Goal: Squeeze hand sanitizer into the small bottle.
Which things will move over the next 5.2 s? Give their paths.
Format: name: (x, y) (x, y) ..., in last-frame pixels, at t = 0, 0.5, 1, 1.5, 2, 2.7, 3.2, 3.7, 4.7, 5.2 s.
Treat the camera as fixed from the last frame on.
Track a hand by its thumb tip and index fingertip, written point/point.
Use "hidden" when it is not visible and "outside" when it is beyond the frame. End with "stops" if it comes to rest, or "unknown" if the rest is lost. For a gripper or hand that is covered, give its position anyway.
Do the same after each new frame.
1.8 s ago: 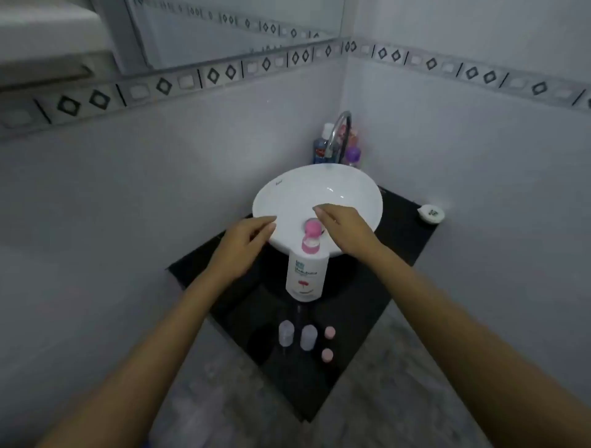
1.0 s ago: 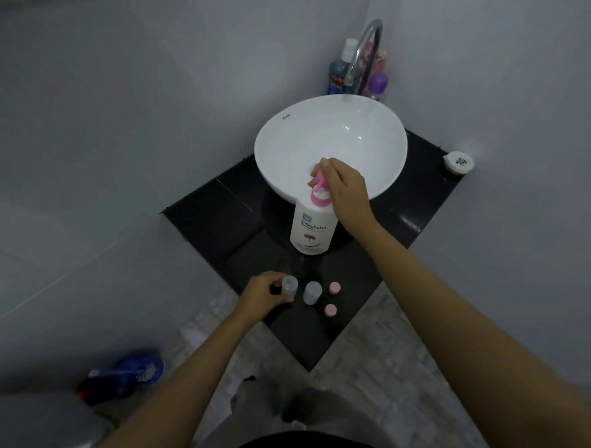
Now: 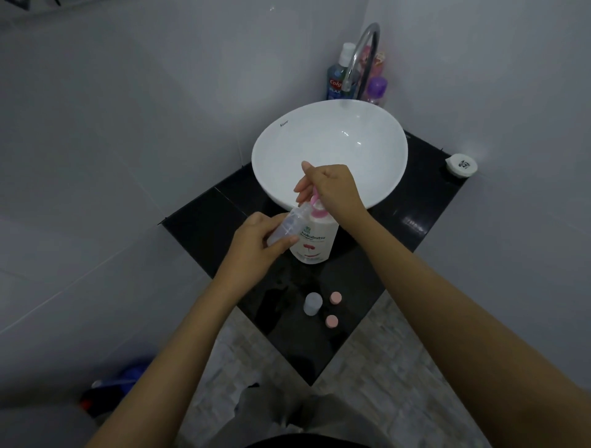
small clear plastic bottle: (289, 225) (289, 219) (284, 213) stops
left hand: (295, 233)/(295, 207) (296, 225)/(297, 199) (293, 221)/(291, 196) (292, 218)/(289, 191) (292, 218)/(288, 188) (293, 219)/(288, 192) (291, 220)/(287, 192) (290, 221)/(286, 193) (291, 224)/(288, 196) (291, 222)/(291, 196)
right hand: (304, 163)/(298, 191) (307, 166)/(296, 195) (315, 172)/(299, 192) (318, 165)/(300, 185) (319, 170)/(300, 187) (321, 172)/(302, 184) (322, 169)/(303, 184) (322, 173)/(303, 183) (320, 176)/(300, 184) (320, 171)/(301, 191)

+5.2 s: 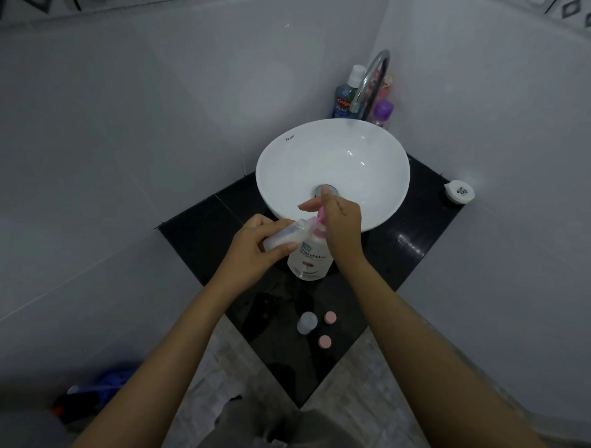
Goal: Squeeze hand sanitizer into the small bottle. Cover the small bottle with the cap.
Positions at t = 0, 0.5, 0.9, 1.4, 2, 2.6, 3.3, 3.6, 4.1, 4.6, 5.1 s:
small clear plastic bottle: (287, 236) (288, 237) (287, 239) (286, 240) (287, 239) (286, 243) (290, 240) (286, 239) (281, 238) (287, 243) (285, 261)
left hand: (293, 242)/(294, 215) (294, 244)/(296, 219) (293, 245)/(295, 220) (292, 246)/(294, 221) (292, 247)/(295, 222) (290, 251)/(294, 228) (294, 248)/(297, 224) (291, 248)/(294, 226) (286, 245)/(289, 226) (291, 251)/(294, 232) (290, 268)/(291, 250)
right hand: (325, 192)/(305, 210) (326, 191)/(305, 205) (323, 192)/(304, 207) (322, 195)/(302, 208) (324, 195)/(303, 208) (320, 197)/(301, 214) (324, 197)/(304, 208) (323, 190)/(306, 204) (327, 180)/(310, 198) (331, 188)/(315, 200) (339, 201)/(331, 201)

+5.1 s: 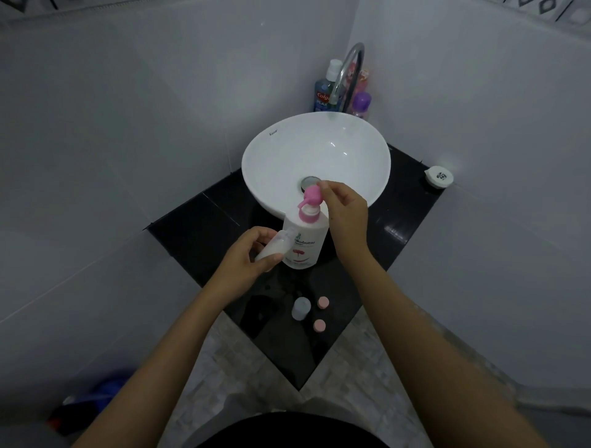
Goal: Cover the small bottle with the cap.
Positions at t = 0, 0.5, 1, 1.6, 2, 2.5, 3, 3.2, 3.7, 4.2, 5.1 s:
small clear plastic bottle: (275, 247) (271, 296) (271, 321) (291, 320) (291, 322) (286, 324) (288, 328) (288, 325) (289, 324) (290, 324) (275, 311)
small pink cap: (319, 325) (319, 325) (320, 328) (319, 307) (322, 319) (320, 328) (322, 327) (321, 323) (322, 322) (322, 311) (281, 300)
left hand: (281, 253)/(281, 236) (274, 302)/(274, 283) (273, 328)/(275, 309) (293, 325)/(302, 306) (295, 328)/(306, 309) (294, 329)/(302, 309) (295, 329)/(308, 311) (293, 327)/(307, 311) (291, 318)/(309, 309) (296, 327)/(309, 307) (282, 320)/(278, 301)
right hand: (323, 185)/(315, 185) (336, 291)/(328, 295) (314, 328)/(318, 327) (324, 310)/(313, 290) (328, 302)/(319, 297) (325, 316)/(322, 312) (321, 319)/(316, 311) (321, 316)/(318, 303) (327, 317)/(317, 305) (323, 303)/(316, 305) (340, 296)/(329, 301)

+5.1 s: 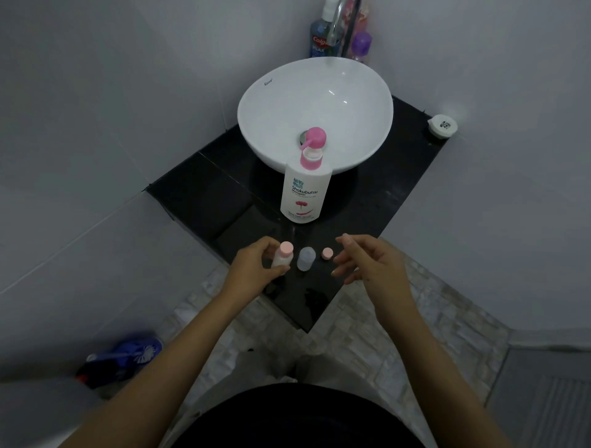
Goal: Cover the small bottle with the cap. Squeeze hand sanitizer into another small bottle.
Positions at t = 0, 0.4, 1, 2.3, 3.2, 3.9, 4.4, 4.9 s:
small clear plastic bottle: (306, 259) (306, 259) (306, 257) (270, 176) (283, 161) (283, 164) (285, 164) (282, 159)
left hand: (289, 268)/(284, 250) (286, 266)/(283, 251) (317, 264)/(311, 234) (284, 176)/(281, 152) (297, 163)/(282, 141) (298, 166)/(292, 150) (299, 166)/(293, 152) (299, 161)/(292, 145)
right hand: (346, 236)/(335, 241) (346, 234)/(334, 242) (351, 234)/(338, 241) (293, 109)/(291, 132) (297, 115)/(290, 142) (295, 119)/(284, 143) (297, 124)/(283, 145) (294, 116)/(283, 136)

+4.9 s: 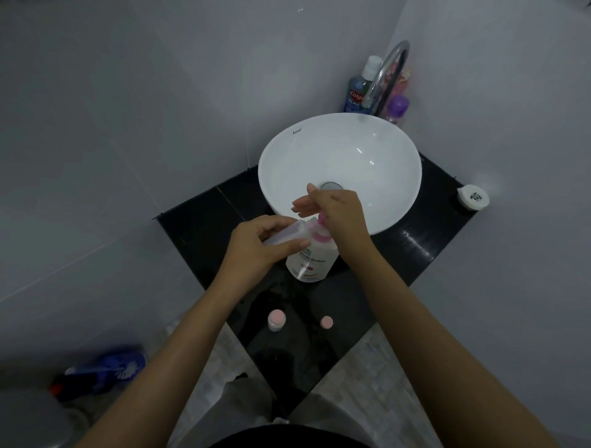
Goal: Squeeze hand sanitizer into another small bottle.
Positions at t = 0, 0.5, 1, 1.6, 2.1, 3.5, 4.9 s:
right hand: (311, 187)/(297, 204) (311, 193)/(295, 209) (315, 192)/(298, 210) (318, 191)/(299, 207) (317, 189)/(301, 206) (323, 191)/(301, 207) (321, 195)/(300, 211)

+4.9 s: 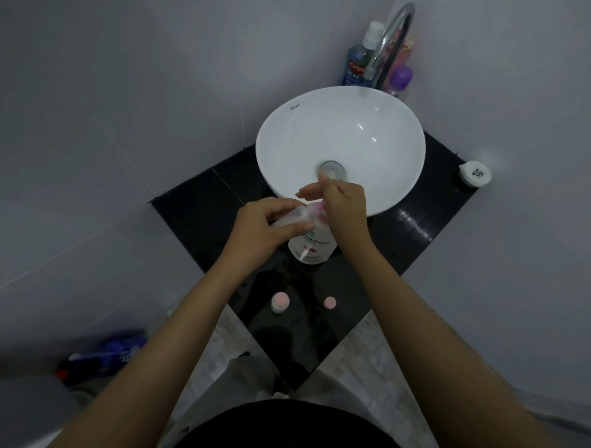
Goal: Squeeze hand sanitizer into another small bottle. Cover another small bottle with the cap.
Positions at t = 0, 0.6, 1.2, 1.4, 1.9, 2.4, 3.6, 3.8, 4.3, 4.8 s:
small clear plastic bottle: (295, 218) (287, 221) (289, 219) (288, 220) (283, 248) (297, 306) (314, 320) (322, 325) (326, 320) (324, 317)
small pink cap: (330, 303) (330, 303) (330, 303) (330, 303) (330, 303) (330, 303) (346, 312) (356, 323) (362, 317) (361, 316)
left hand: (312, 223)/(312, 203) (306, 220)/(309, 204) (307, 219)/(309, 201) (305, 219)/(307, 202) (299, 243)/(299, 226) (307, 307)/(308, 285) (334, 318)/(332, 297) (344, 329)/(343, 305) (344, 317)/(344, 301) (339, 310)/(341, 296)
right hand: (324, 174)/(302, 192) (322, 166)/(305, 185) (320, 168)/(304, 182) (318, 169)/(307, 178) (339, 179)/(329, 189) (332, 277)/(334, 282) (346, 307)/(336, 290) (347, 300)/(347, 306) (364, 298)/(353, 291) (365, 303)/(353, 294)

